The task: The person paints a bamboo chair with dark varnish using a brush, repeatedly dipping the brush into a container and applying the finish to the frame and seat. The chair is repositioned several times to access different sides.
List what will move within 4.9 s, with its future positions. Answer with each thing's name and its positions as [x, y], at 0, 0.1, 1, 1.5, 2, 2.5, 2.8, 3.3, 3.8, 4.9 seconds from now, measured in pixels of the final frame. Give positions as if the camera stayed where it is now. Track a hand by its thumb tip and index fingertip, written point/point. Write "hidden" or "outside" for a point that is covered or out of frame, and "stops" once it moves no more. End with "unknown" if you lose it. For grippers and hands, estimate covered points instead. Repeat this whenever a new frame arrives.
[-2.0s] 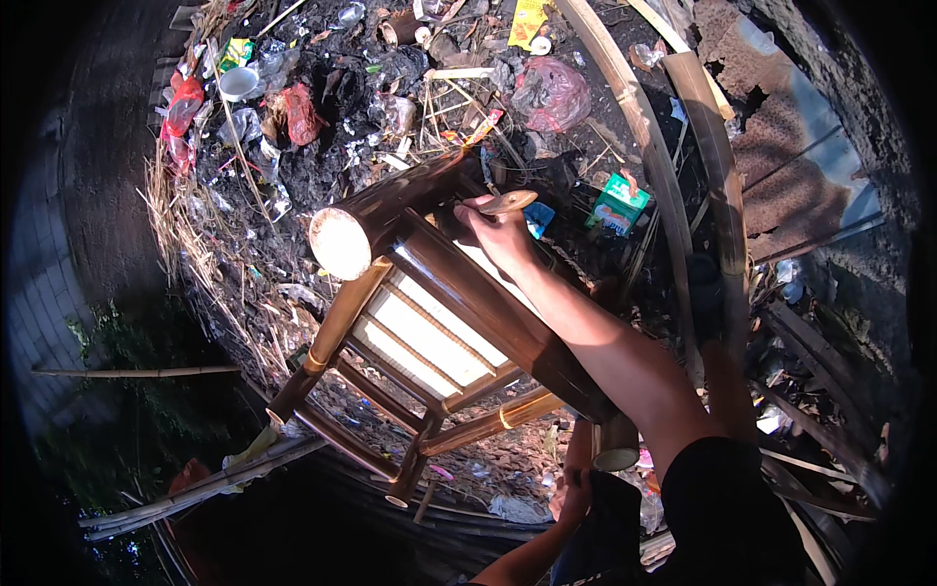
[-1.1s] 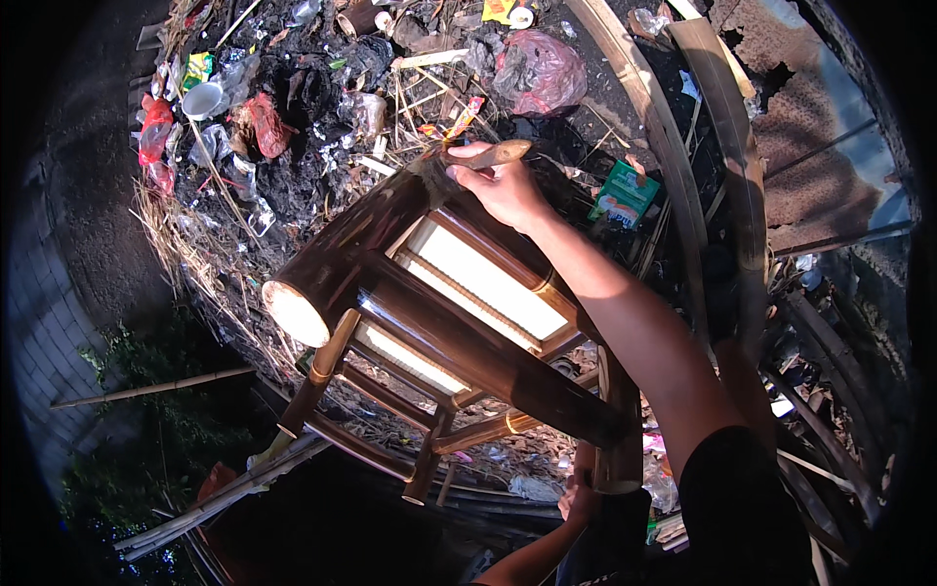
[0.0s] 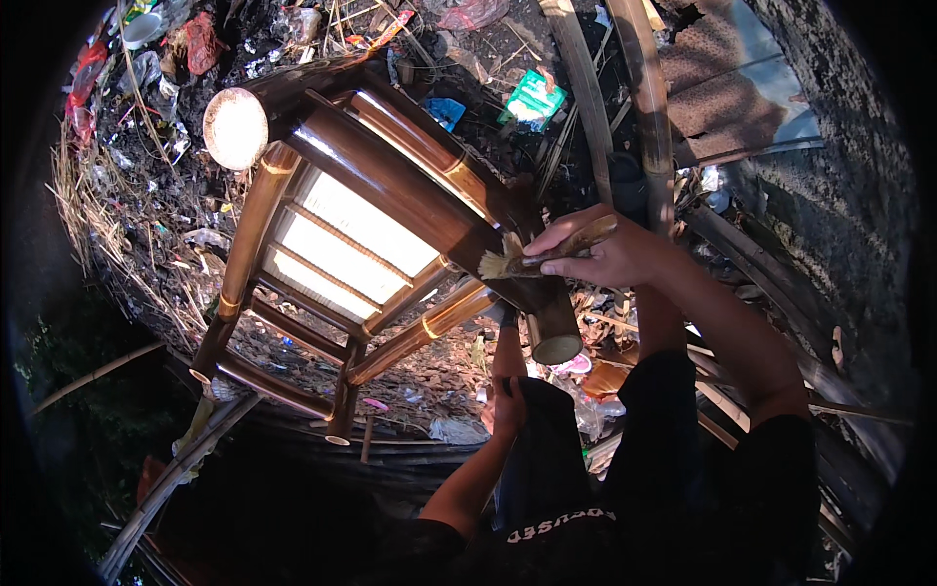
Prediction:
wooden-handled paintbrush: [548, 251] [584, 260] [541, 219] [606, 303] [582, 239] [544, 189] [541, 187] [529, 224] [579, 243] [502, 210]
left hand: [516, 378]/[504, 376] [519, 379]/[507, 378] [526, 387]/[513, 388] [523, 386]/[508, 384] [522, 392]/[506, 391] [521, 405]/[499, 422] [518, 402]/[494, 422] [524, 420]/[515, 428] [532, 415]/[527, 415] [541, 399]/[528, 397]
right hand: [545, 263]/[526, 246] [578, 277]/[564, 262] [533, 236]/[526, 229] [601, 300]/[595, 285] [579, 245]/[576, 232] [537, 192]/[544, 190] [532, 198]/[534, 192] [526, 240]/[523, 239] [558, 243]/[545, 243] [492, 231]/[486, 238]

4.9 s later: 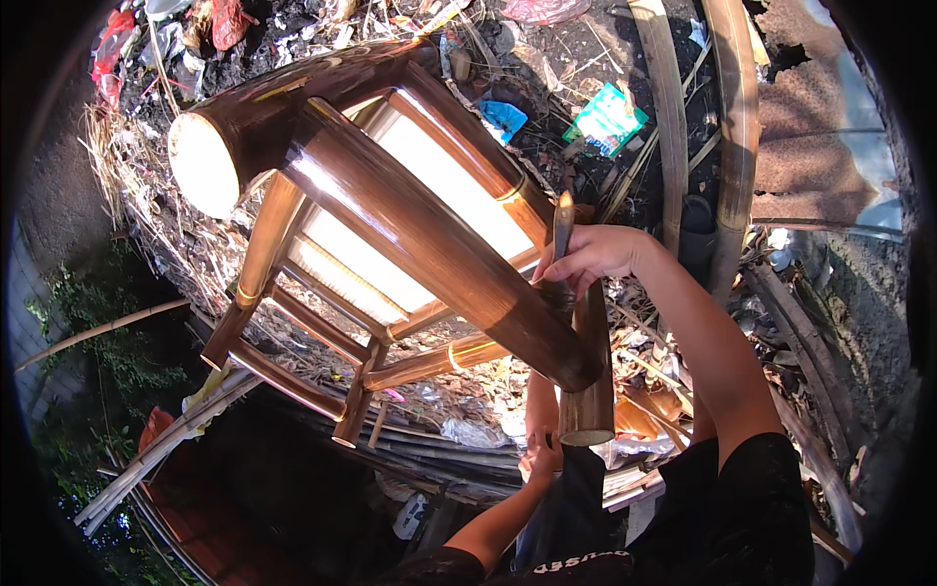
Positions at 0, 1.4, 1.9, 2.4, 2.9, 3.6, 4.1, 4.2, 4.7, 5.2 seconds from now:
wooden-handled paintbrush: [561, 252] [733, 294] [793, 497] [782, 544] [285, 415] [274, 397] [269, 380] [286, 379] [308, 386] [263, 407]
left hand: [554, 437]/[542, 431] [509, 417]/[503, 407] [426, 451]/[426, 442] [396, 480]/[405, 468] [457, 513]/[466, 507] [505, 526]/[519, 517] [501, 529]/[514, 521] [491, 522]/[505, 515] [396, 519]/[406, 515] [390, 487]/[399, 484]
right hand: [545, 275]/[535, 279] [744, 275]/[745, 281] [804, 496]/[805, 479] [762, 543]/[770, 506] [262, 420]/[280, 393] [272, 403]/[276, 395] [271, 386]/[279, 379] [282, 383]/[288, 375] [299, 384]/[308, 384] [255, 408]/[262, 403]

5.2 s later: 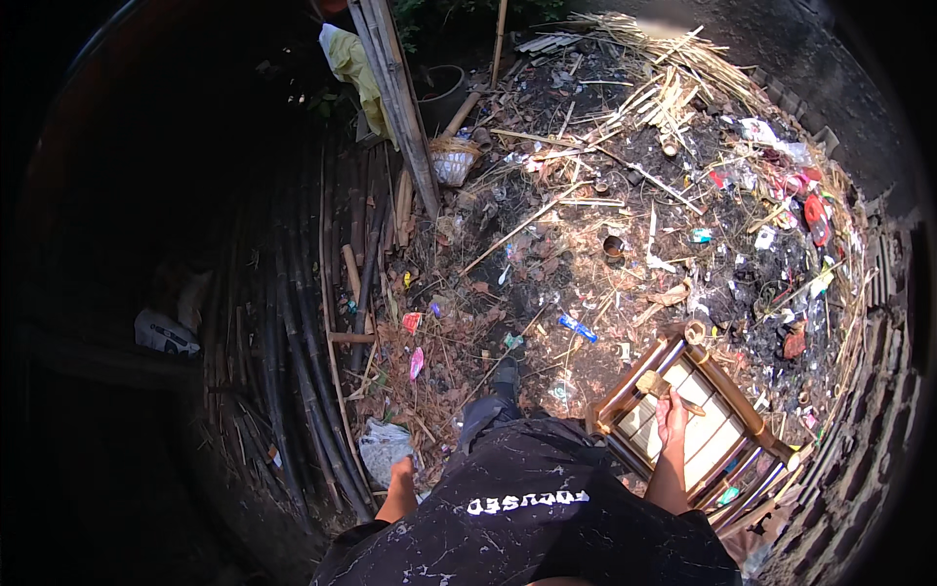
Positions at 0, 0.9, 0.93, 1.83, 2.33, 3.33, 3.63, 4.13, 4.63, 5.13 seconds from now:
wooden-handled paintbrush: [668, 393] [610, 421] [611, 419] [663, 348] [588, 409] [661, 335] [664, 344] [659, 332] [618, 367] [592, 403]
left hand: [406, 450]/[409, 457] [450, 259]/[444, 269] [452, 258]/[445, 268] [593, 223]/[592, 225] [578, 301]/[581, 308] [609, 263]/[607, 275] [607, 266]/[605, 278] [610, 252]/[611, 264] [608, 244]/[609, 255] [605, 242]/[604, 251]
right hand: [674, 389]/[671, 392] [614, 410]/[613, 416] [613, 406]/[613, 412] [659, 343]/[664, 353] [590, 408]/[587, 419] [662, 332]/[667, 335] [669, 339]/[673, 349] [658, 335]/[665, 329] [612, 367]/[623, 366] [596, 399]/[598, 406]

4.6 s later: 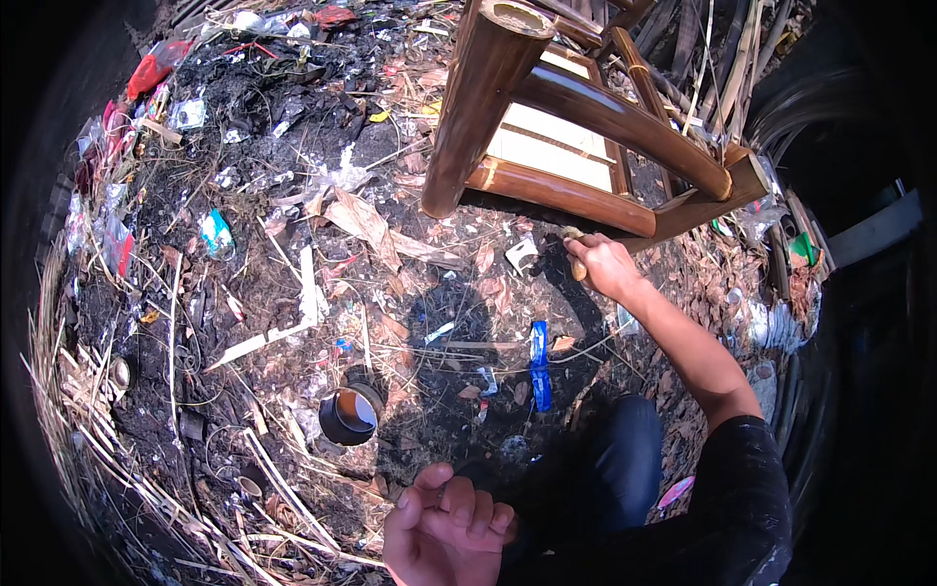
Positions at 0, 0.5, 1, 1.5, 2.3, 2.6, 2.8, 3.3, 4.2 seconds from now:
wooden-handled paintbrush: [577, 252] [655, 255] [697, 260] [632, 276] [729, 479] [810, 416] [804, 406] [799, 209] outside
varnished bamboo chair: [571, 132] [571, 132] [571, 132] [571, 132] [571, 132] [571, 132] [571, 132] [571, 132] [556, 91]
left hand: [405, 495]/[442, 466] [407, 508]/[443, 493] [401, 501]/[448, 472] [436, 479]/[475, 451] [557, 394]/[552, 398] [603, 258]/[590, 270] [605, 227]/[598, 242] [571, 206]/[550, 228] [488, 142]/[488, 185]
right hand: [586, 262]/[567, 244] [646, 252]/[653, 241] [705, 261]/[707, 256] [637, 267]/[638, 266] [733, 467]/[730, 470] [811, 405]/[807, 408] [801, 393]/[798, 403] [791, 200]/[791, 210] outside

